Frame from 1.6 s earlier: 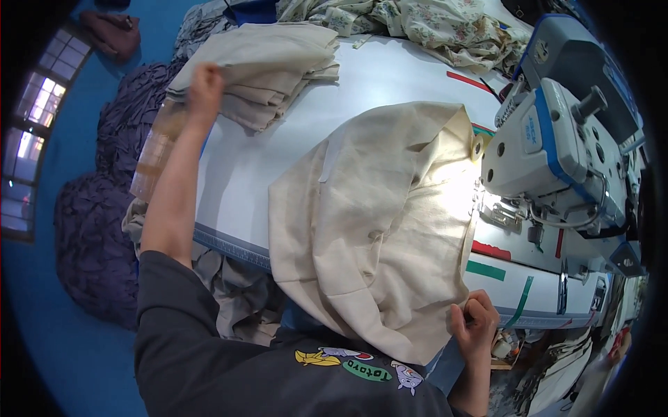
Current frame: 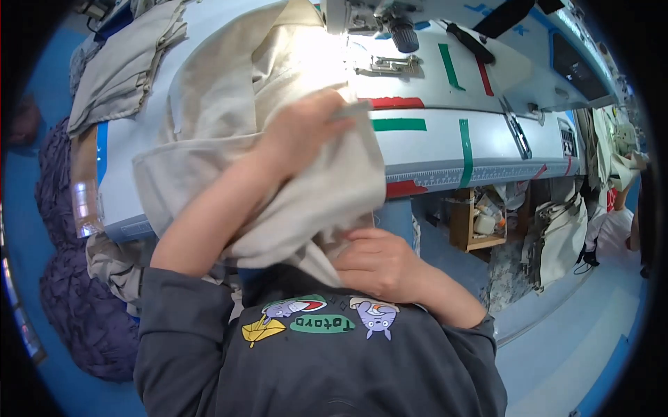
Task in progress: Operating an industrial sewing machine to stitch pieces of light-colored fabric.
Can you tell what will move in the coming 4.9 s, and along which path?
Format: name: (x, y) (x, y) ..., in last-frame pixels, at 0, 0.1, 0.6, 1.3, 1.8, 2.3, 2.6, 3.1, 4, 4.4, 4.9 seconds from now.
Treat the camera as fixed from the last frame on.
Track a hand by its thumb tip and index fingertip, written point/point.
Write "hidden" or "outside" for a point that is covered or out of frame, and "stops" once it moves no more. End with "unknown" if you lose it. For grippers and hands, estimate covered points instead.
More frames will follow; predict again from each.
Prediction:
large beige fabric cover: (250, 89) (242, 74) (260, 51) (266, 69) (265, 65) (265, 65) (258, 83) (256, 85) (254, 85) (255, 71) (252, 65)
small hemmed beige fabric panel: (287, 198) (282, 187) (306, 188) (301, 191) (304, 192) (305, 193) (297, 193) (286, 198) (278, 193) (275, 181) (277, 173)
left hand: (347, 125)/(334, 110) (325, 118)/(319, 104) (334, 123)/(323, 111) (328, 134)/(314, 123) (341, 129)/(322, 121) (343, 126)/(324, 121) (330, 132)/(356, 121) (336, 138)/(356, 124) (337, 136)/(354, 123) (333, 116)/(351, 101) (328, 114)/(352, 93)
right hand: (347, 271)/(343, 267) (353, 271)/(350, 259) (324, 270)/(314, 239) (351, 226)/(342, 241) (359, 231)/(359, 256) (358, 234)/(355, 256) (366, 228)/(364, 233) (373, 216)/(381, 228) (375, 217)/(389, 226) (379, 198)/(390, 204) (378, 185)/(393, 193)

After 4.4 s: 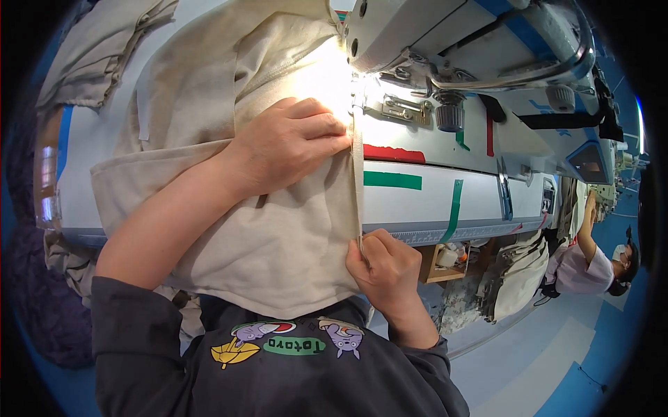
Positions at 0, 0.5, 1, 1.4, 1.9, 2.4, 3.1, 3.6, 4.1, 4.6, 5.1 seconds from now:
large beige fabric cover: (240, 78) (238, 71) (239, 59) (236, 49) (237, 42) (245, 45) (223, 180) (305, 179) (286, 173) (256, 130) (257, 136)
small hemmed beige fabric panel: (250, 229) (253, 223) (253, 213) (249, 199) (251, 189) (243, 204) (242, 107) (214, 129) (173, 128) (178, 141) (172, 144)
left hand: (322, 151)/(347, 139) (316, 147)/(350, 129) (320, 136)/(347, 118) (320, 121)/(347, 106) (324, 108)/(350, 93) (316, 144)/(344, 104) (142, 46)/(204, 10) (245, 273)/(262, 262) (254, 143)/(293, 94) (317, 211)/(363, 193) (300, 212)/(325, 194)
right hand: (355, 244)/(367, 255) (356, 232)/(371, 246) (356, 223)/(372, 235) (357, 209)/(375, 224) (361, 200)/(376, 213) (364, 185)/(384, 199) (289, 224)/(280, 194) (283, 293)/(272, 257) (286, 284)/(274, 274) (288, 297)/(270, 283) (323, 275)/(316, 267)

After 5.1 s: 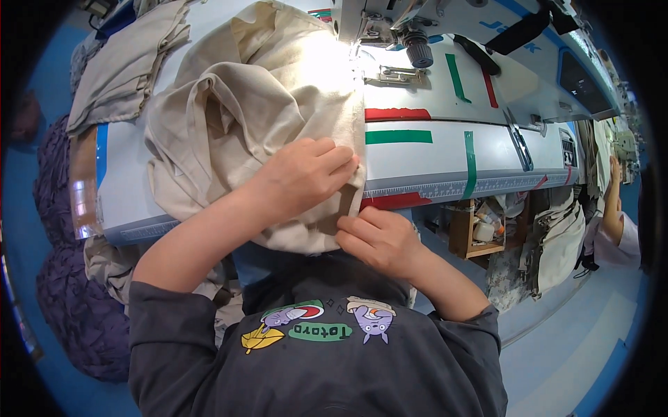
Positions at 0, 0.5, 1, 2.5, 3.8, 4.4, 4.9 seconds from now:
large beige fabric cover: (277, 120) (277, 125) (277, 122) (264, 87) (264, 80) (255, 65) (279, 67)
small hemmed beige fabric panel: (204, 136) (204, 144) (205, 146) (204, 113) (203, 97) (195, 82) (185, 66)
left hand: (324, 183)/(345, 164) (342, 196)/(361, 178) (343, 199)/(346, 193) (336, 115)/(349, 93) (333, 134)/(353, 111) (335, 107)/(344, 90) (285, 102)/(259, 94)
right hand: (354, 242)/(345, 232) (364, 252)/(355, 244) (369, 181)/(384, 187) (369, 138)/(376, 133) (369, 184)/(367, 176) (365, 157)/(361, 142) (358, 151)/(359, 137)

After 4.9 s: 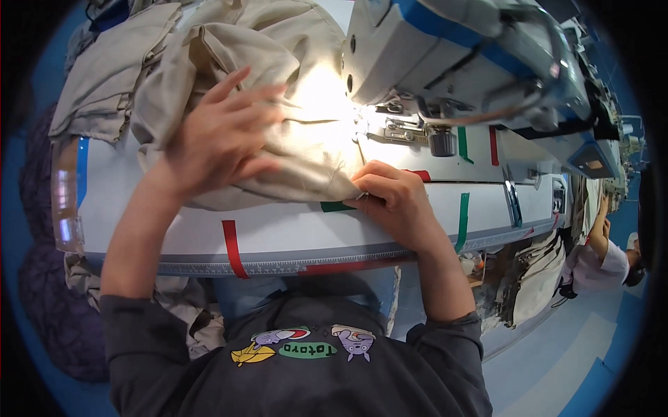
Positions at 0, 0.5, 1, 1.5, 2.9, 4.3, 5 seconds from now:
large beige fabric cover: (277, 104) (270, 164) (296, 168) (283, 165) (256, 171) (252, 137) (248, 134)
small hemmed beige fabric panel: (172, 94) (197, 155) (198, 134) (207, 158) (166, 154) (171, 141) (172, 136)
left hand: (281, 157)/(253, 144) (294, 235)/(297, 193) (284, 206)/(282, 159) (320, 250)/(334, 210) (289, 244)/(266, 236) (342, 167)/(349, 151) (340, 156)/(351, 139)
right hand: (351, 206)/(354, 194) (351, 293)/(348, 288) (364, 281)/(357, 274) (372, 182)/(390, 186) (350, 284)/(346, 286) (363, 165)/(372, 165) (366, 161)/(379, 166)

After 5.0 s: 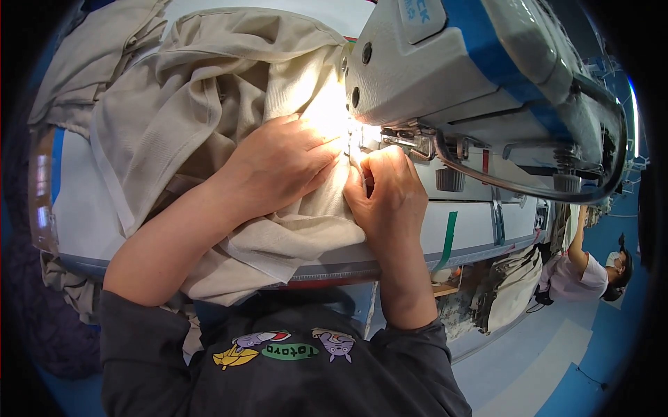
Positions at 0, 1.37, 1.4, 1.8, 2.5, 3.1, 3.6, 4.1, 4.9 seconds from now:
large beige fabric cover: (230, 136) (229, 185) (242, 199) (236, 184) (239, 197) (237, 185) (237, 173) (234, 175) (243, 188)
left hand: (328, 166)/(341, 148) (223, 238)/(261, 180) (216, 229)/(252, 173) (258, 228)/(272, 173) (255, 180)/(273, 117) (262, 156)/(278, 95) (268, 139)/(281, 83) (268, 129)/(272, 76) (276, 181)/(279, 122)
right hand: (354, 171)/(368, 178) (329, 270)/(326, 260) (332, 275)/(328, 267) (330, 285)/(325, 282) (332, 279)/(326, 281) (341, 258)/(331, 258) (340, 242)/(332, 238) (339, 231)/(334, 229) (351, 254)/(346, 257)

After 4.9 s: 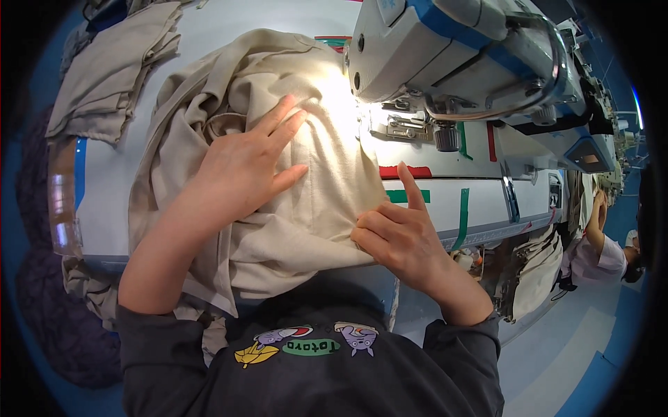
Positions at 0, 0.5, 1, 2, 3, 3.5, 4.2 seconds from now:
large beige fabric cover: (266, 177) (271, 158) (259, 132) (251, 172) (252, 165) (253, 174) (266, 161)
left hand: (296, 170)/(295, 116) (300, 136)/(296, 87) (306, 213)/(298, 164) (330, 182)/(342, 163) (338, 145)/(337, 138) (332, 254)/(337, 223) (297, 148)/(294, 99)
right hand: (371, 236)/(367, 239) (368, 212)/(359, 215) (359, 229)/(356, 220) (382, 171)/(396, 176) (365, 156)/(373, 157) (348, 270)/(346, 272) (365, 244)/(356, 245)

